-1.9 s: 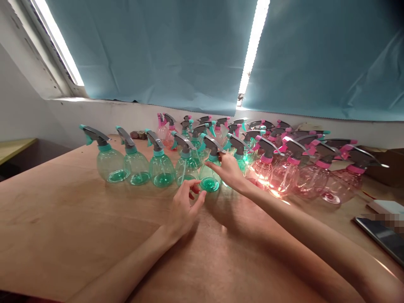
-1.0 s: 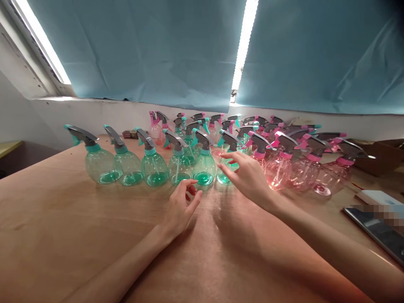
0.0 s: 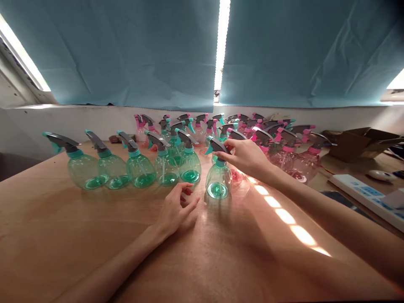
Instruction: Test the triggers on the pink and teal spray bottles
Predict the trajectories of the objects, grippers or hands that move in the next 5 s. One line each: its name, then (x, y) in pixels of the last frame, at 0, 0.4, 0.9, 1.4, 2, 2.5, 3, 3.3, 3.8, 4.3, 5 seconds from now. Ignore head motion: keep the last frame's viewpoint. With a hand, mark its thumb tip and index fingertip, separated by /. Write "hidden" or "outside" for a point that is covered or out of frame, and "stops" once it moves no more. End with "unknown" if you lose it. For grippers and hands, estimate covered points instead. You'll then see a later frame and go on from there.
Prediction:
teal spray bottle with grey head: (218, 173) (241, 191) (267, 196) (268, 185) (265, 182) stops
left hand: (198, 198)/(193, 188) (238, 219)/(222, 181) (265, 228)/(254, 195) (232, 215)/(231, 189) (229, 215)/(230, 191) (228, 210)/(228, 192) stops
right hand: (216, 153)/(227, 158) (237, 171)/(249, 176) (255, 194)/(247, 173) (255, 180)/(240, 159) (257, 179)/(246, 170) (251, 176)/(240, 161) (253, 176)/(239, 162) (254, 177)/(238, 163) (254, 178)/(238, 160) (252, 180)/(239, 156) (252, 179)/(239, 163)

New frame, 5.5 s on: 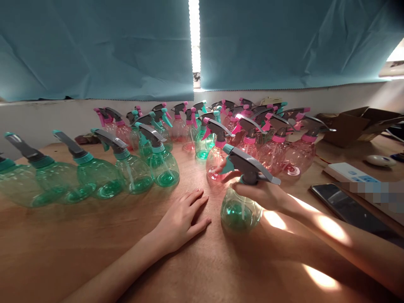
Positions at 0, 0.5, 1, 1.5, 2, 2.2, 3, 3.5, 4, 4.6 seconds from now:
right hand: (233, 186)/(218, 171) (232, 185)/(211, 163) (231, 185)/(212, 163) (226, 182)/(212, 162) (230, 183)/(212, 162) (231, 183)/(212, 163) (234, 186)/(217, 169) (234, 186)/(210, 161) stops

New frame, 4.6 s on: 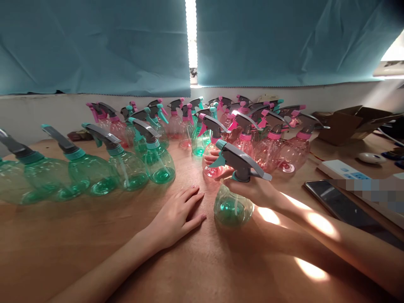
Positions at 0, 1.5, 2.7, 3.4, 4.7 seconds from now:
right hand: (224, 182)/(205, 159) (224, 181)/(213, 171) (215, 183)/(208, 160) (223, 182)/(208, 160) (218, 182)/(209, 159)

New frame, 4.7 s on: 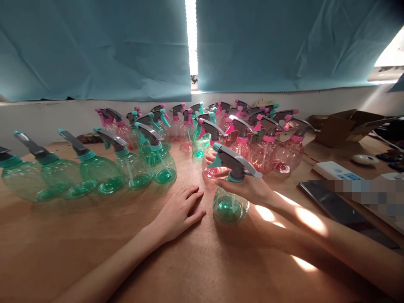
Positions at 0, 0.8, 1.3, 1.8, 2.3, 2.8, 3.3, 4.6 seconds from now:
teal spray bottle with grey head: (232, 192) (208, 185) (187, 164) (187, 158) (187, 155) stops
pink spray bottle with grey head: (213, 152) (213, 152) (213, 152) (213, 152) (213, 152) (213, 152) (215, 156) (226, 198)
left hand: (205, 211)/(205, 194) (188, 219)/(191, 202) (180, 221)/(185, 206) (181, 220)/(185, 206) (181, 219)/(186, 206) (181, 219)/(186, 206) (186, 221)/(188, 208) (235, 232)/(223, 182)
right hand: (215, 181)/(208, 160) (207, 191)/(212, 172) (183, 166)/(192, 152) (181, 159)/(190, 147) (188, 165)/(194, 150) (216, 157)/(226, 143) (208, 156)/(218, 145) (216, 183)/(205, 163)

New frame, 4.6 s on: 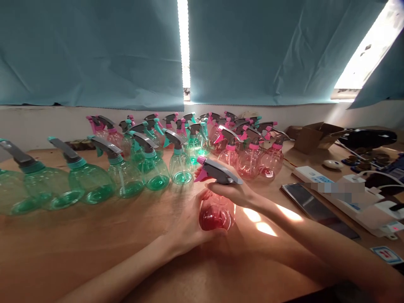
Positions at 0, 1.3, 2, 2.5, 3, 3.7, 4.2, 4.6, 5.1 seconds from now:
pink spray bottle with grey head: (217, 201) (216, 183) stops
left hand: (226, 233)/(214, 187) (203, 217)/(203, 201) stops
right hand: (209, 188)/(198, 169) (202, 172)/(196, 164) (212, 179)/(200, 163) unknown

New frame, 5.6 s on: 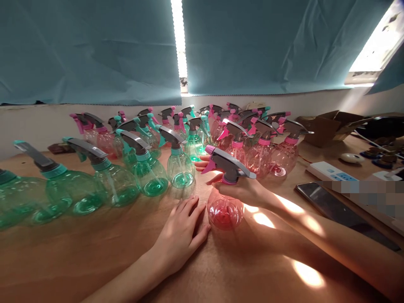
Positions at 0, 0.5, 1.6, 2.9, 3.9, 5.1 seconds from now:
right hand: (214, 186)/(194, 166) (214, 187)/(196, 169) (220, 187)/(198, 163) (216, 186)/(198, 153) (218, 186)/(201, 158) (217, 185)/(199, 152)

